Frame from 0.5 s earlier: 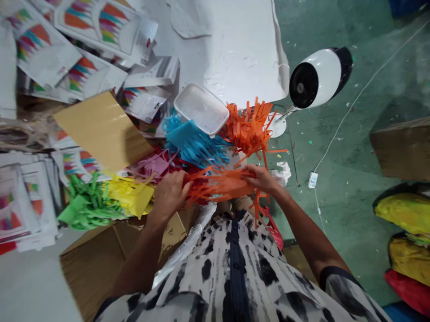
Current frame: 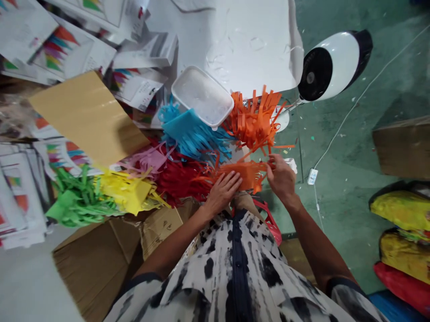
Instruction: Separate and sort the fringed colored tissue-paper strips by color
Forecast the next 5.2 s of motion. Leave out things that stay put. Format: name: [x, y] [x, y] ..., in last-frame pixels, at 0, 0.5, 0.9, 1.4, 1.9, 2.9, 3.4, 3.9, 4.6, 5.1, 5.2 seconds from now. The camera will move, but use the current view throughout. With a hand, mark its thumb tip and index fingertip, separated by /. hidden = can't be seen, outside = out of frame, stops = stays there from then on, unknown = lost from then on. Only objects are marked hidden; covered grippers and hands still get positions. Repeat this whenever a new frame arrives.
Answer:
left hand: [235, 192]/[243, 180] [232, 192]/[236, 189] [230, 179]/[228, 180] [230, 175]/[227, 176] [235, 187]/[245, 179] [239, 189]/[242, 182] [229, 178]/[230, 177] [227, 173]/[224, 175] [233, 182]/[243, 175] [215, 185]/[224, 177] [217, 183]/[224, 176]
right hand: [267, 166]/[266, 157] [251, 191]/[242, 186] [249, 177]/[248, 177] [250, 173]/[251, 177] [250, 172]/[253, 175] [251, 182]/[247, 181] [249, 176]/[251, 176] [248, 171]/[252, 174] [253, 169]/[253, 166] [256, 178]/[248, 171] [256, 177]/[248, 171]

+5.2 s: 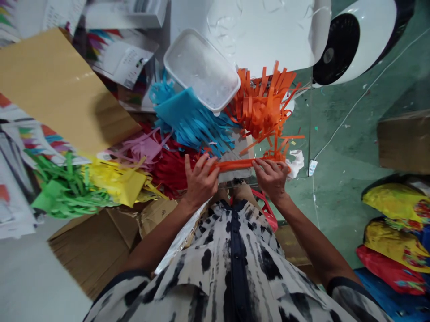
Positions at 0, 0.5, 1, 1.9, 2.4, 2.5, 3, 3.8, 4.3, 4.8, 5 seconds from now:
orange fringed tissue-paper strip: [236, 165] [244, 163] [243, 162] [247, 161] [245, 161] [245, 161] [244, 160] [243, 161] [243, 156] [247, 152] [253, 155]
left hand: [218, 175]/[225, 168] [240, 168]/[242, 166] [232, 163]/[227, 165] [239, 170]/[242, 167] [245, 164]/[242, 163] [245, 163]/[242, 163] [237, 162]/[232, 163] [230, 171]/[239, 165] [240, 162]/[240, 162] [250, 157]/[249, 164] [261, 163]/[253, 163]
right hand: [259, 169]/[250, 163] [252, 167]/[246, 164] [255, 159]/[258, 161] [259, 164]/[253, 164] [252, 160]/[248, 162] [252, 160]/[248, 162] [253, 158]/[254, 161] [257, 167]/[247, 160] [251, 159]/[243, 158] [256, 156]/[248, 156] [261, 151]/[252, 155]

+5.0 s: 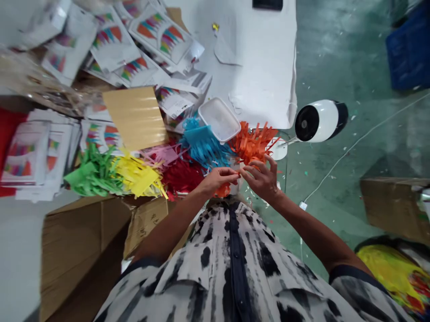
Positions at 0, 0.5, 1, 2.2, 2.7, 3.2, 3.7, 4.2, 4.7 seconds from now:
orange fringed tissue-paper strip: [239, 172] [245, 174] [223, 152] [191, 146] [191, 144] [200, 138] [201, 148] [226, 158] [266, 171]
left hand: [241, 176]/[238, 177] [250, 169]/[244, 170] [205, 125]/[203, 126] [201, 142]/[202, 142] [200, 136]/[201, 139] [205, 133]/[206, 138] [207, 143]/[202, 137] [225, 159]/[228, 162] [257, 178]/[258, 181]
right hand: [245, 171]/[239, 172] [247, 158]/[247, 162] [246, 174]/[243, 173] [221, 126]/[221, 128] [219, 123]/[221, 126] [205, 128]/[208, 131] [208, 137]/[211, 140] [222, 153]/[227, 159] [281, 162]/[272, 166]

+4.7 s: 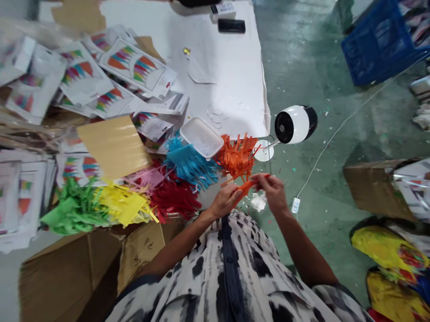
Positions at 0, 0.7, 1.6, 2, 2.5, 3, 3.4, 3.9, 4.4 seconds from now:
orange fringed tissue-paper strip: [247, 185] [265, 160] stops
orange fringed tissue-paper strip: hidden [242, 157] [237, 157] [236, 158] [232, 159] [231, 157] [231, 153] [221, 175] [211, 221]
left hand: [242, 191]/[244, 192] [231, 155]/[231, 156] [227, 168]/[232, 161] [225, 170]/[231, 162] [218, 176]/[223, 171] [207, 167]/[211, 163] [199, 154]/[197, 143] [216, 181]/[211, 181] [203, 231]/[206, 218]
right hand: [259, 174]/[253, 178] [257, 184]/[250, 172] [259, 194]/[262, 200] [237, 170]/[237, 166] [234, 163]/[235, 165] [233, 157]/[233, 157] [241, 144]/[244, 144] [240, 172]/[235, 162] [219, 227]/[219, 215]

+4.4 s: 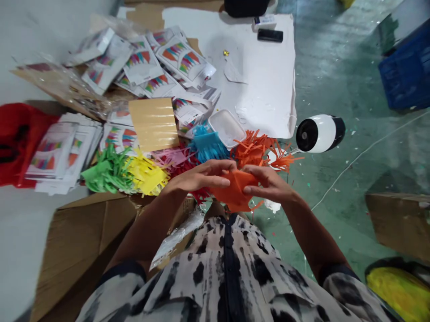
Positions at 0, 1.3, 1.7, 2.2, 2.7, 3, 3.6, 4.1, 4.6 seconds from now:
left hand: [233, 186]/[232, 183] [221, 203]/[233, 192] [225, 201]/[233, 198] [224, 199]/[229, 198] [226, 189]/[223, 191] [227, 190]/[224, 191] [229, 198]/[237, 195] [216, 196]/[227, 195] [234, 200]/[240, 194]
right hand: [243, 193]/[241, 187] [242, 198]/[238, 197] [256, 205]/[251, 201] [238, 199]/[235, 197] [240, 190]/[241, 192] [239, 190]/[243, 195] [244, 189]/[245, 190] [246, 204]/[242, 195] [247, 202]/[242, 197]

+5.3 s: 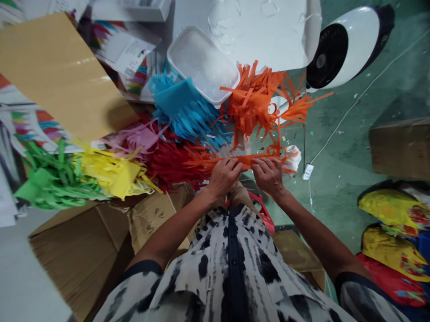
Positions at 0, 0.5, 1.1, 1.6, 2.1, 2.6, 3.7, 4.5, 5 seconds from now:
orange fringed tissue-paper strip: [246, 161] [241, 160] [239, 160] [233, 160] [242, 158] [240, 157] [234, 157] [238, 155] [238, 155]
left hand: [241, 172]/[243, 165] [231, 166]/[232, 164] [229, 160]/[227, 157] [212, 166]/[219, 163] [238, 165]/[241, 161] [235, 161]/[236, 161] [216, 166]/[223, 162] [238, 158]/[235, 157] [238, 159]/[233, 156]
right hand: [255, 168]/[249, 168] [250, 162]/[249, 164] [248, 157]/[249, 156] [256, 167]/[246, 160] [250, 164]/[246, 160] [246, 158]/[246, 158] [256, 162]/[246, 157] [243, 156]/[240, 156] [244, 155]/[241, 156]

